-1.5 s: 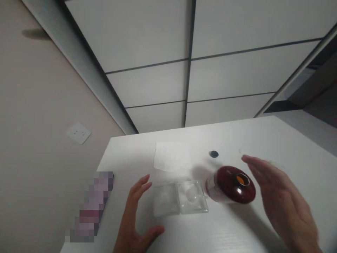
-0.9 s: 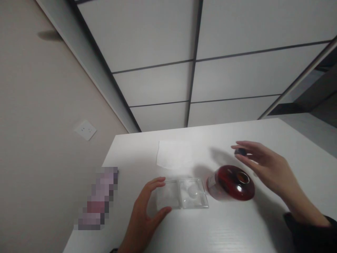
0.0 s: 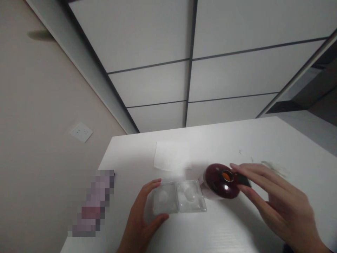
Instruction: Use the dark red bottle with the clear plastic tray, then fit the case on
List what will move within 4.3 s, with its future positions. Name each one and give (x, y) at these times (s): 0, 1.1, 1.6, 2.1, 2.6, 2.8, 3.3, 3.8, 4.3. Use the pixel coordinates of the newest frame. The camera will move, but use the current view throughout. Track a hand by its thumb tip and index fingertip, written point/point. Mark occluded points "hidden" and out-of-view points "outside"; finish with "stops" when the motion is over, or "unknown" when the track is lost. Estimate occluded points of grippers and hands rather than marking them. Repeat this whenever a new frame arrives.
dark red bottle: (220, 181) (227, 192) (226, 194) (227, 195) (231, 196) stops
small black bottle cap: (242, 180) (243, 189) (243, 191) stops
left hand: (164, 211)/(157, 186) (165, 214)/(160, 187) (166, 214)/(161, 187) (165, 211)/(161, 186) (170, 214)/(167, 188) (170, 213)/(169, 189) (171, 211)/(162, 192) stops
right hand: (239, 185)/(230, 169) (239, 192)/(239, 185) (241, 197)/(233, 185) (244, 199)/(227, 185) unknown

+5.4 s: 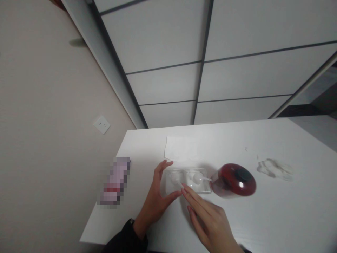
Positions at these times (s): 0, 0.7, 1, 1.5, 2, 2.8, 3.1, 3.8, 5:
white pump dispenser head: (174, 179) (171, 176) (166, 166) (168, 135) (171, 141) stops
white pump dispenser head: (198, 178) (198, 178) (198, 178) (198, 178) (198, 178) (198, 177) (198, 177) (199, 176) (198, 171)
left hand: (181, 190)/(169, 167) (172, 179)/(171, 169) (169, 172)/(166, 159) (170, 139)/(169, 130) (174, 143)/(174, 138) (201, 182)/(212, 174) (204, 184)/(207, 172) (205, 195)/(202, 148) (201, 178)/(204, 159)
right hand: (194, 207)/(179, 192) (194, 207)/(180, 192) (194, 206)/(180, 192) (195, 207)/(180, 192) (196, 205)/(182, 189) (211, 207)/(194, 196) (211, 206)/(196, 199) stops

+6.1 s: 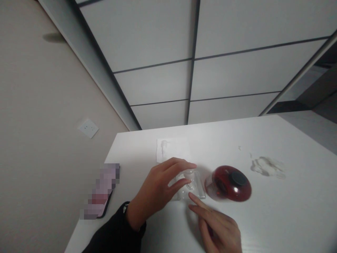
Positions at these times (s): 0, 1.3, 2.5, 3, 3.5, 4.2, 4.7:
dark red bottle: (229, 183) (229, 183) (229, 183) (229, 183) (224, 186) (223, 188) (223, 189)
small black bottle cap: (237, 178) (237, 178) (237, 178) (237, 178) (238, 180) (237, 185) (238, 186)
white pump dispenser head: (189, 174) (191, 173) (178, 142) stops
left hand: (192, 179)/(197, 169) (192, 176)/(196, 166) (179, 147)/(179, 137) (188, 207)/(181, 170) (185, 201)/(184, 170) stops
right hand: (204, 215)/(189, 210) (205, 216)/(190, 211) (206, 215)/(190, 212) (238, 236)/(223, 236) (228, 178)/(229, 176) (225, 194)/(226, 171) (225, 192)/(221, 175)

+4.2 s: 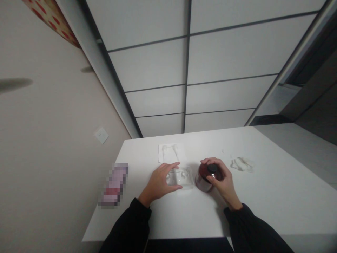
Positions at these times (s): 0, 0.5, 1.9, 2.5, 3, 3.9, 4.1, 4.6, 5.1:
dark red bottle: (207, 176) (207, 176) (207, 177) (209, 177) (209, 177) (201, 202) (194, 201) stops
small black bottle cap: (213, 169) (212, 168) (212, 168) (223, 153) (200, 158) stops
clear square plastic bottle: (171, 177) (171, 177) (171, 177) (171, 177) (171, 177) (160, 195) (164, 200) stops
left hand: (181, 188)/(180, 165) (181, 187)/(180, 165) (181, 187)/(180, 166) (181, 188)/(180, 167) (183, 190)/(181, 167) (163, 207)/(157, 182) (165, 215)/(158, 182) (166, 216)/(162, 181) (170, 216)/(171, 176)
right hand: (205, 175)/(207, 162) (205, 173)/(204, 165) (214, 169)/(203, 164) (220, 157)/(221, 152) (200, 159)/(198, 154) (199, 220)/(201, 186) (190, 217)/(195, 183) (186, 218)/(193, 186) (185, 221)/(192, 185)

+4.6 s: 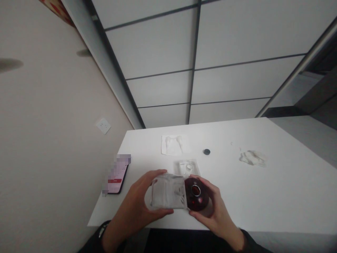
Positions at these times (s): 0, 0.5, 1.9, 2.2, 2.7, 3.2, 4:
left hand: (169, 208)/(165, 173) (174, 209)/(175, 168) (175, 212)/(181, 174) (175, 210)/(182, 174) (177, 208)/(182, 173) (175, 206)/(183, 172) (178, 206)/(182, 175)

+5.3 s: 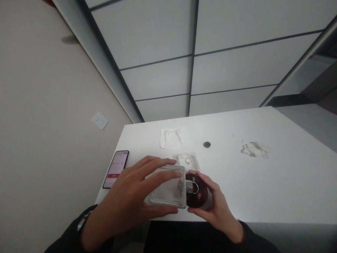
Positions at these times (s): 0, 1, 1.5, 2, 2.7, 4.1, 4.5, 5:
clear square plastic bottle: (167, 187) (169, 187) (170, 187) (170, 187) (172, 187) (174, 188) stops
left hand: (179, 203)/(181, 175) (178, 202)/(183, 177) (178, 200)/(183, 178) (176, 200)/(184, 178) (178, 199)/(186, 180) (183, 203)/(185, 183) (183, 205)/(186, 183) (185, 206)/(187, 184)

